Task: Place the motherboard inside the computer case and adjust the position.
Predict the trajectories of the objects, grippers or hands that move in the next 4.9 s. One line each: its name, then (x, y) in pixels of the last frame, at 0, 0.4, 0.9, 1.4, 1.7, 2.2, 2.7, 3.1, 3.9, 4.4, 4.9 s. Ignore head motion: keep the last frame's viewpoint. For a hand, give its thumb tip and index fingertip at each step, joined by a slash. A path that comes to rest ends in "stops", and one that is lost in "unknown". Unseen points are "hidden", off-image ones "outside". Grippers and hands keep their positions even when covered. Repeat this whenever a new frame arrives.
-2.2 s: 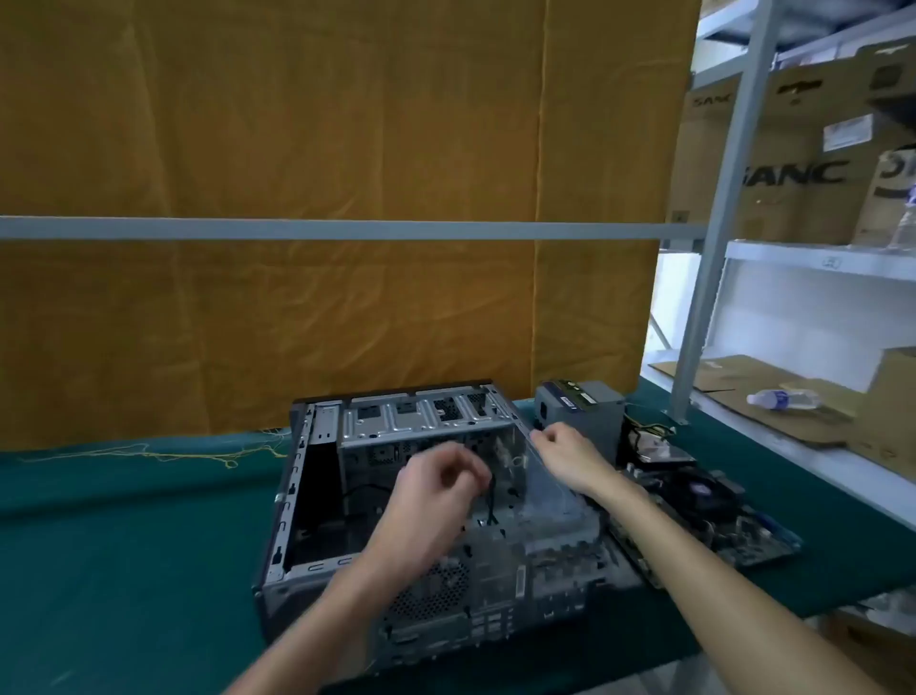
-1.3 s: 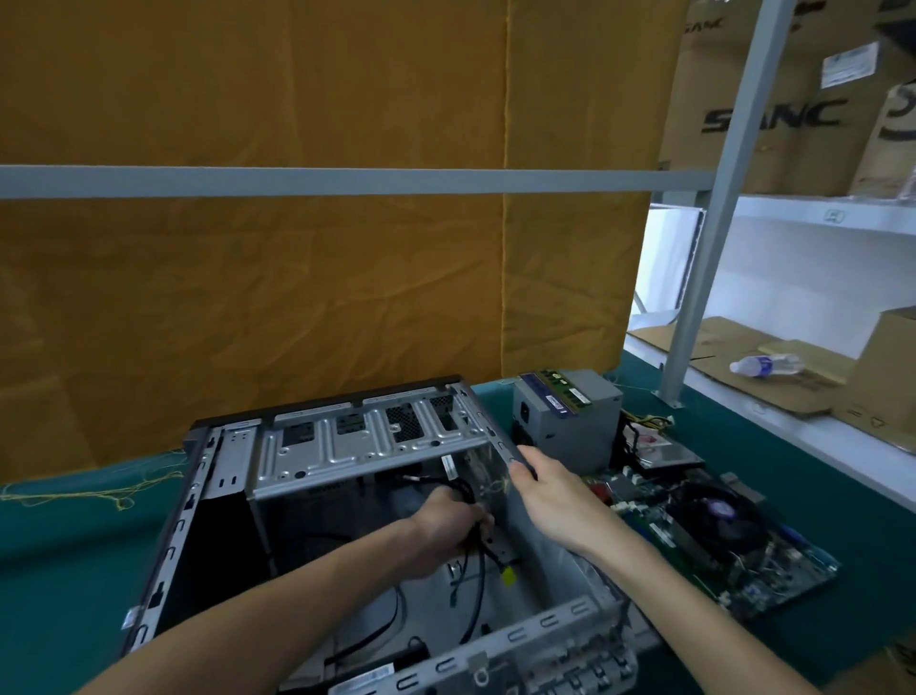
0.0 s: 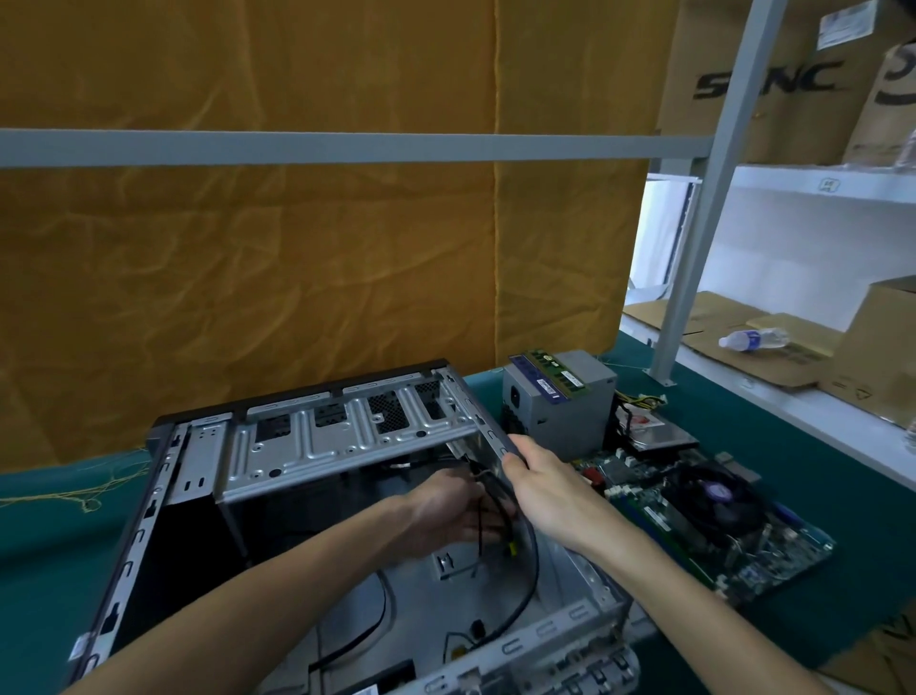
open computer case: (365, 552) (365, 552) (365, 552) (365, 552) (365, 552) (365, 552) (365, 552) (365, 552) (365, 552) (373, 561) (331, 584)
round black cable with orange plug: (531, 537) (538, 534) (538, 532) (516, 534) (548, 499) (529, 457) (344, 391) stops
flat black cable with white tag: (379, 616) (379, 616) (379, 616) (379, 616) (379, 616) (380, 606) (419, 563) (461, 452) (319, 345) (95, 556) (95, 556)
left hand: (479, 489)/(506, 493) (493, 486)/(496, 505) (499, 508)/(502, 520) (521, 500)/(535, 508) (518, 450)/(523, 466) (397, 553)/(370, 567) (442, 520)/(437, 547) (445, 433)/(459, 440) (308, 331)/(318, 361) (403, 443)/(392, 404) (275, 484)/(326, 449)
right hand: (506, 444)/(504, 424) (509, 442)/(507, 425) (512, 440)/(504, 432) (535, 449)/(528, 476) (527, 474)/(523, 508) (551, 454)/(577, 498) (509, 459)/(571, 501) (429, 490)/(446, 461) (424, 369)/(420, 322) (497, 465)/(521, 445) (500, 465)/(494, 464)

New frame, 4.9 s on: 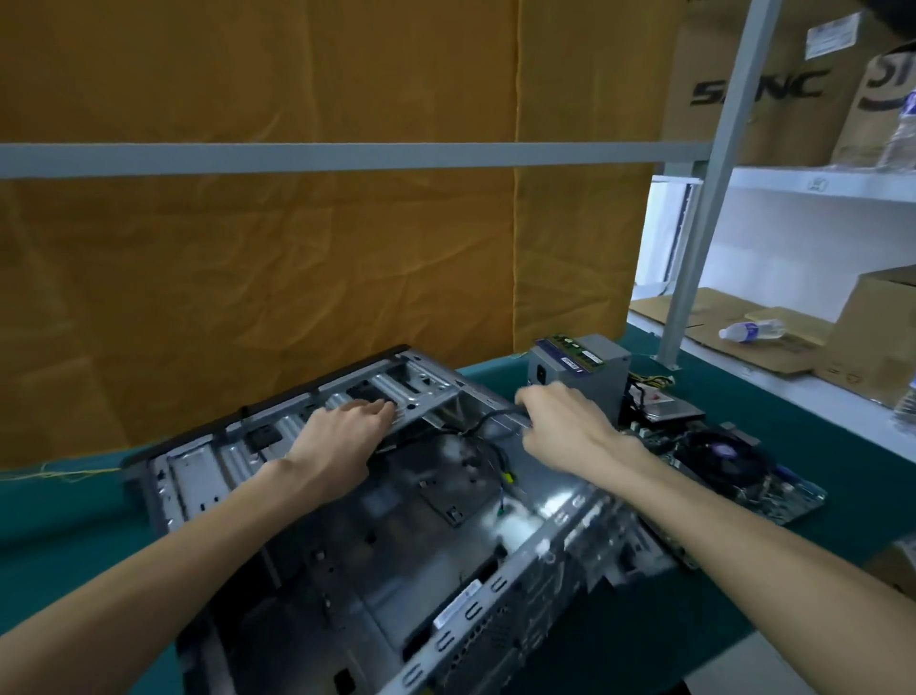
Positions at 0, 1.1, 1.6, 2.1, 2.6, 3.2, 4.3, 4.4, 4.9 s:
open computer case: (394, 530) (298, 534) (309, 512) (331, 493) stops
small black port module with coiled cable: hidden hidden hidden (585, 459) (585, 459) (585, 459) (549, 376) (538, 362) (459, 394)
left hand: (346, 443)/(385, 415) (362, 437)/(367, 407) (479, 420)/(495, 442) (482, 399)/(490, 420) (492, 389)/(481, 401) (491, 386)/(483, 401) (552, 375)/(566, 345) (546, 365)/(554, 343) (450, 398)/(462, 391)
right hand: (538, 425)/(533, 424) (484, 392)/(503, 371) (468, 402)/(488, 426) (596, 489)/(611, 476) (614, 374)/(616, 379) (584, 359)/(584, 355) (560, 366)/(553, 370) (553, 350)/(541, 361) (494, 358)/(480, 380)

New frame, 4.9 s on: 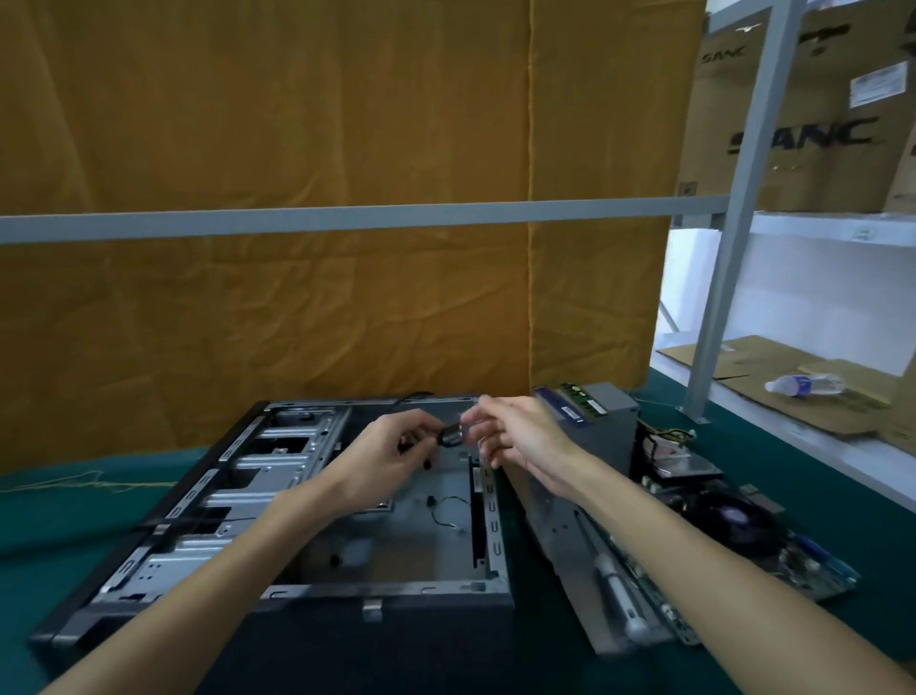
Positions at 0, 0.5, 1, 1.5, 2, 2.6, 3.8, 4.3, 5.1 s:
small black port module with coiled cable: (445, 436) (426, 505) (471, 552) (465, 578) (474, 586) (474, 588) (480, 591) (465, 576) (476, 590)
left hand: (433, 439)/(446, 433) (413, 505)/(422, 502) (457, 553)/(456, 561) (445, 585)/(454, 580) (454, 565)/(460, 570) (461, 572)/(465, 570) stops
right hand: (481, 403)/(466, 424) (465, 447)/(488, 409) (467, 455)/(488, 411) (463, 444)/(492, 416) (466, 456)/(477, 496) (464, 454)/(468, 530) (470, 452)/(463, 520) (461, 454)/(453, 529) (466, 449)/(470, 524)

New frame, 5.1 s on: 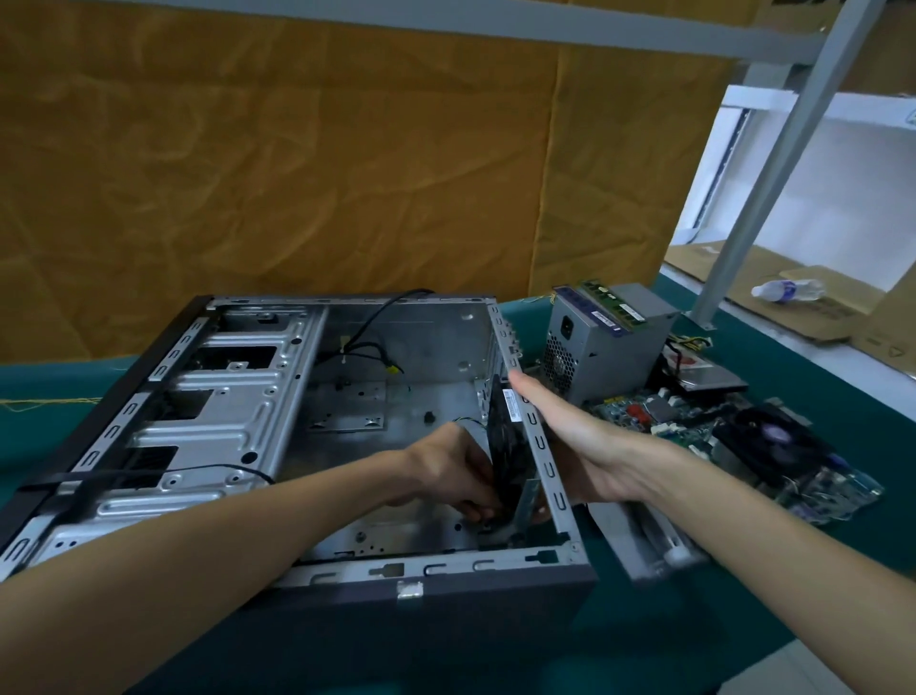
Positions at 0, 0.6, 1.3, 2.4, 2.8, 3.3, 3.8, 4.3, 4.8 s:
small black port module with coiled cable: (494, 517) (457, 502) (447, 496) (416, 507) stops
left hand: (482, 503)/(490, 499) (489, 502)/(507, 504) (483, 494)/(489, 478) (436, 503)/(474, 501) (436, 503)/(455, 496) stops
right hand: (500, 367)/(494, 453) (530, 404)/(507, 448) (527, 443)/(501, 451) (591, 448)/(578, 448) (579, 442)/(576, 452) (500, 503)/(499, 499) (488, 524)/(493, 512) (492, 524)/(494, 497) (494, 512)/(499, 497)

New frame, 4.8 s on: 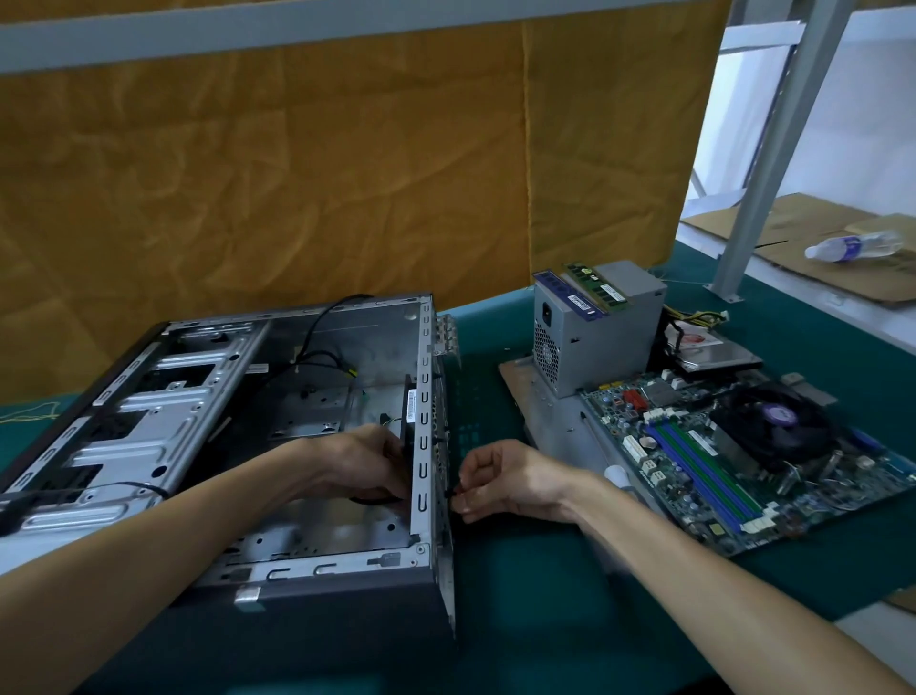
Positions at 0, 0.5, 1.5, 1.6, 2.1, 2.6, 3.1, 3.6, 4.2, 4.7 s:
gray and white screwdriver: (620, 479) (620, 479) (620, 479) (620, 479) (620, 479) (620, 479) (620, 479) (620, 479) (611, 478) (566, 542)
right hand: (462, 505)/(464, 490) (460, 509)/(466, 493) (458, 508)/(467, 492) (455, 508)/(464, 489) (454, 510)/(467, 491) (450, 504)/(458, 509) (452, 502)/(455, 507) (457, 497)/(463, 496) (605, 461)/(611, 456) (546, 521)/(550, 526)

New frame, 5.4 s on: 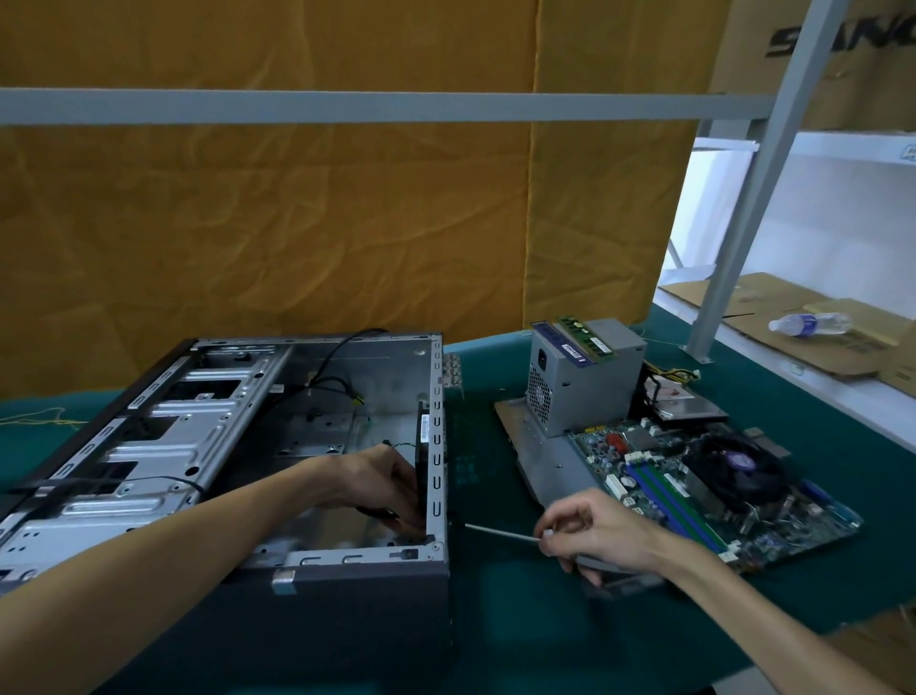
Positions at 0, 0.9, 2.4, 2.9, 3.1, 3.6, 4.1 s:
gray and white screwdriver: (558, 542) (560, 523) (555, 512) stops
right hand: (536, 544)/(539, 549) (569, 536)/(549, 517) (563, 526)/(539, 502) (550, 502)/(555, 494) (556, 489)/(563, 496) (565, 496)/(574, 489) (564, 490)/(570, 503)

